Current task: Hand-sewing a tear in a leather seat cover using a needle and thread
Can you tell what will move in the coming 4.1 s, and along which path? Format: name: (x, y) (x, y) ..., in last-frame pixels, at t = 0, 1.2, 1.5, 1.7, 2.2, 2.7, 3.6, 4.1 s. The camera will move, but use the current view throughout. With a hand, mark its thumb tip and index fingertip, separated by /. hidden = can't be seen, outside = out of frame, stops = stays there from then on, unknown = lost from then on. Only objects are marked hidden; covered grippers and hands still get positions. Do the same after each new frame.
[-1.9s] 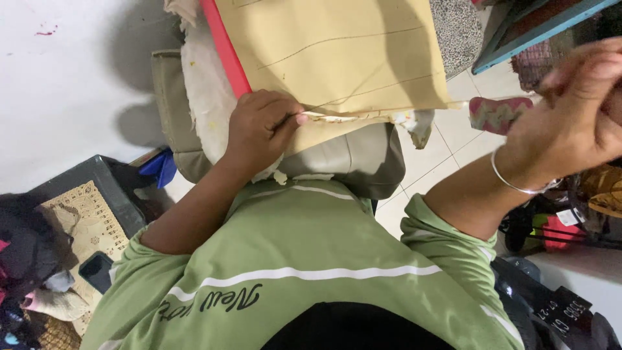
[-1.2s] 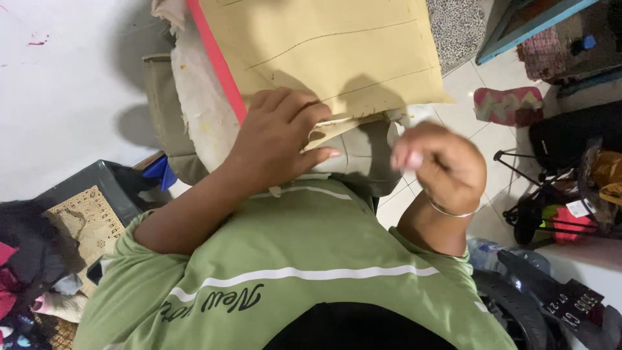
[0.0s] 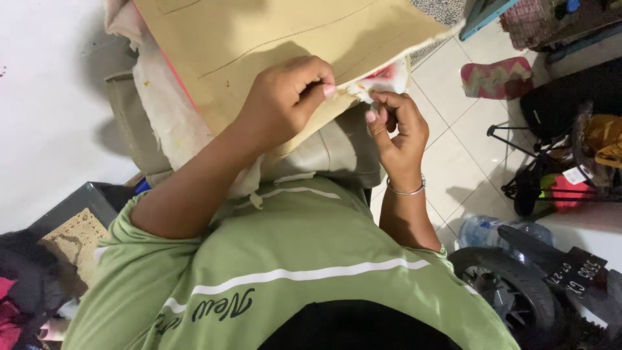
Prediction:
left hand: (326, 86)/(325, 93) (341, 102)/(340, 99) (342, 105)/(354, 102) (364, 105)/(353, 110) (343, 108)/(344, 108) (355, 109)/(348, 114) (352, 111)/(350, 112) (345, 110)/(343, 112)
right hand: (373, 110)/(375, 98) (373, 106)/(378, 102) (368, 107)/(372, 107) (367, 108)/(371, 107) (369, 106)/(370, 103) (367, 105)/(369, 103) (362, 117)/(369, 104) (366, 113)/(367, 112)

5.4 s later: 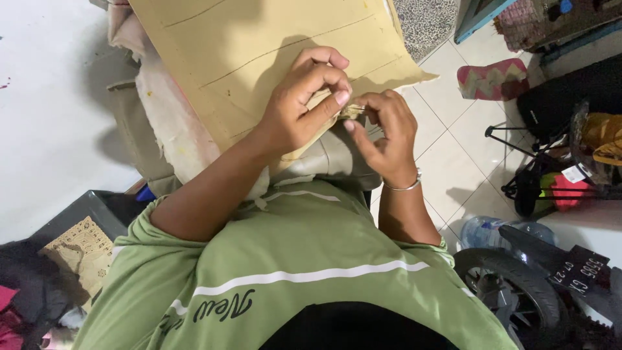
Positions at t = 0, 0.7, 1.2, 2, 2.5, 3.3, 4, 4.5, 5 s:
sewing needle with thread: hidden hidden hidden hidden hidden hidden hidden (353, 130) (326, 121)
left hand: (343, 93)/(346, 94) (334, 110)/(337, 109) (348, 101)/(347, 111) (345, 106)/(340, 112) (365, 140)/(342, 103) (326, 120)/(332, 111) (315, 102)/(312, 107) (317, 115)/(329, 110) (316, 110)/(325, 105)
right hand: (347, 118)/(356, 105) (374, 110)/(380, 111) (371, 109)/(375, 109) (373, 111)/(378, 112) (373, 115)/(377, 114) (379, 108)/(386, 107) (372, 132)/(372, 131) (347, 126)/(346, 124) (325, 123)/(330, 127)

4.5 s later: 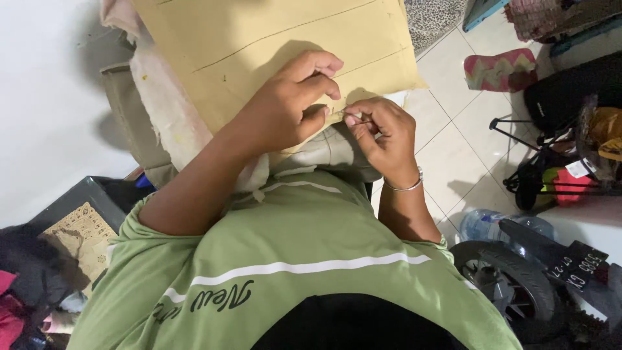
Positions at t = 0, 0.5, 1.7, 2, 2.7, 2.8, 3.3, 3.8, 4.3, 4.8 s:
sewing needle with thread: (358, 121) (330, 111) hidden hidden hidden hidden (346, 123) (329, 132) stops
left hand: (320, 104)/(333, 100) (319, 99)/(329, 94) (330, 99)/(335, 107) (326, 102)/(333, 109) (313, 120)/(325, 116) (309, 93)/(316, 90) (316, 113)/(309, 107) (307, 106)/(311, 111) (305, 116)/(315, 117) (310, 106)/(311, 120)
right hand: (351, 116)/(350, 114) (328, 113)/(333, 117) (369, 107)/(370, 105) (357, 112)/(357, 97) (334, 126)/(342, 126) (343, 146)/(347, 150) (345, 112)/(343, 103) (323, 121)/(329, 108) (329, 124)/(332, 128) (328, 124)/(330, 127)

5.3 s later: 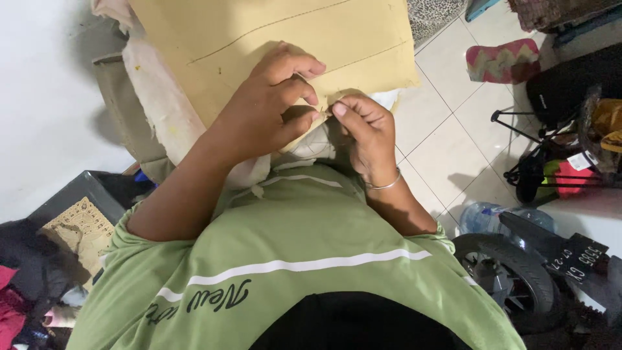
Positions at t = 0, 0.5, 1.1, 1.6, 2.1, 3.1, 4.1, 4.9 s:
sewing needle with thread: (326, 110) (322, 107) (319, 108) (317, 103) (316, 106) (314, 110) (306, 114) hidden
left hand: (318, 109)/(311, 103) (315, 105)/(308, 112) (313, 110)/(311, 113) (304, 111)/(301, 111) (299, 119)/(300, 102) (311, 111)/(312, 118) (299, 110)/(298, 118) (190, 266)/(213, 247)

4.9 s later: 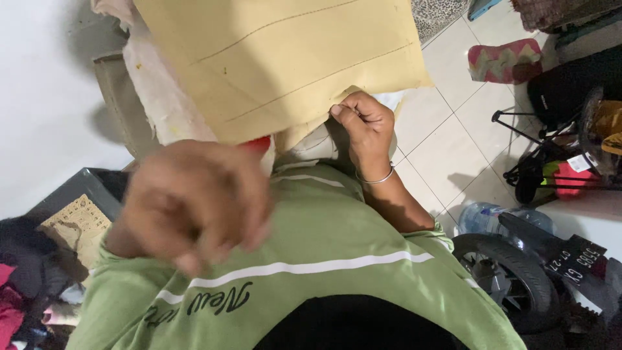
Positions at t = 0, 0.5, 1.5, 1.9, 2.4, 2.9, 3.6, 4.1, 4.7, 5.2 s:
sewing needle with thread: hidden hidden (303, 141) (310, 135) (318, 130) (323, 139) (303, 121) (308, 119) (315, 116) (296, 113)
left hand: (197, 272)/(220, 252) (287, 118)/(281, 112) (271, 92)/(271, 103) (274, 88)/(274, 97) (274, 90)/(274, 96) (290, 122)/(288, 109) (292, 124)/(290, 120) (288, 124)/(286, 117) (276, 88)/(276, 101) (281, 95)/(279, 100)
right hand: (335, 108)/(340, 118) (359, 98)/(358, 102) (305, 136)/(309, 142) (306, 111)/(309, 111) (322, 130)/(322, 131) (321, 114)/(321, 108) (313, 112)/(330, 129) (314, 113)/(325, 123) (319, 124)/(319, 123) (299, 116)/(307, 121)

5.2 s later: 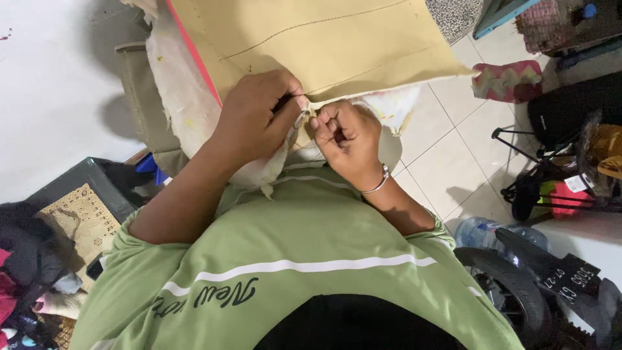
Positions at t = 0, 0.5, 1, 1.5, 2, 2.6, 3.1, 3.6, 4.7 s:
sewing needle with thread: (312, 115) (326, 134) (340, 167) (376, 147) (332, 128) (480, 104) (469, 95) (535, 105) (517, 110)
left hand: (300, 96)/(297, 101) (300, 101)/(302, 97) (296, 90)/(293, 91) (297, 94)/(294, 97) (297, 92)/(293, 98) (288, 94)/(288, 101) (340, 152)/(336, 139) (315, 141)/(300, 139) (319, 141)/(328, 123)
right hand: (315, 118)/(321, 124) (326, 141)/(333, 140) (344, 170)/(351, 172) (379, 147)/(365, 137) (333, 127)/(331, 128) (605, 89)/(614, 34) (591, 64)/(587, 35) (619, 97)/(590, 118) (481, 116)/(485, 76)

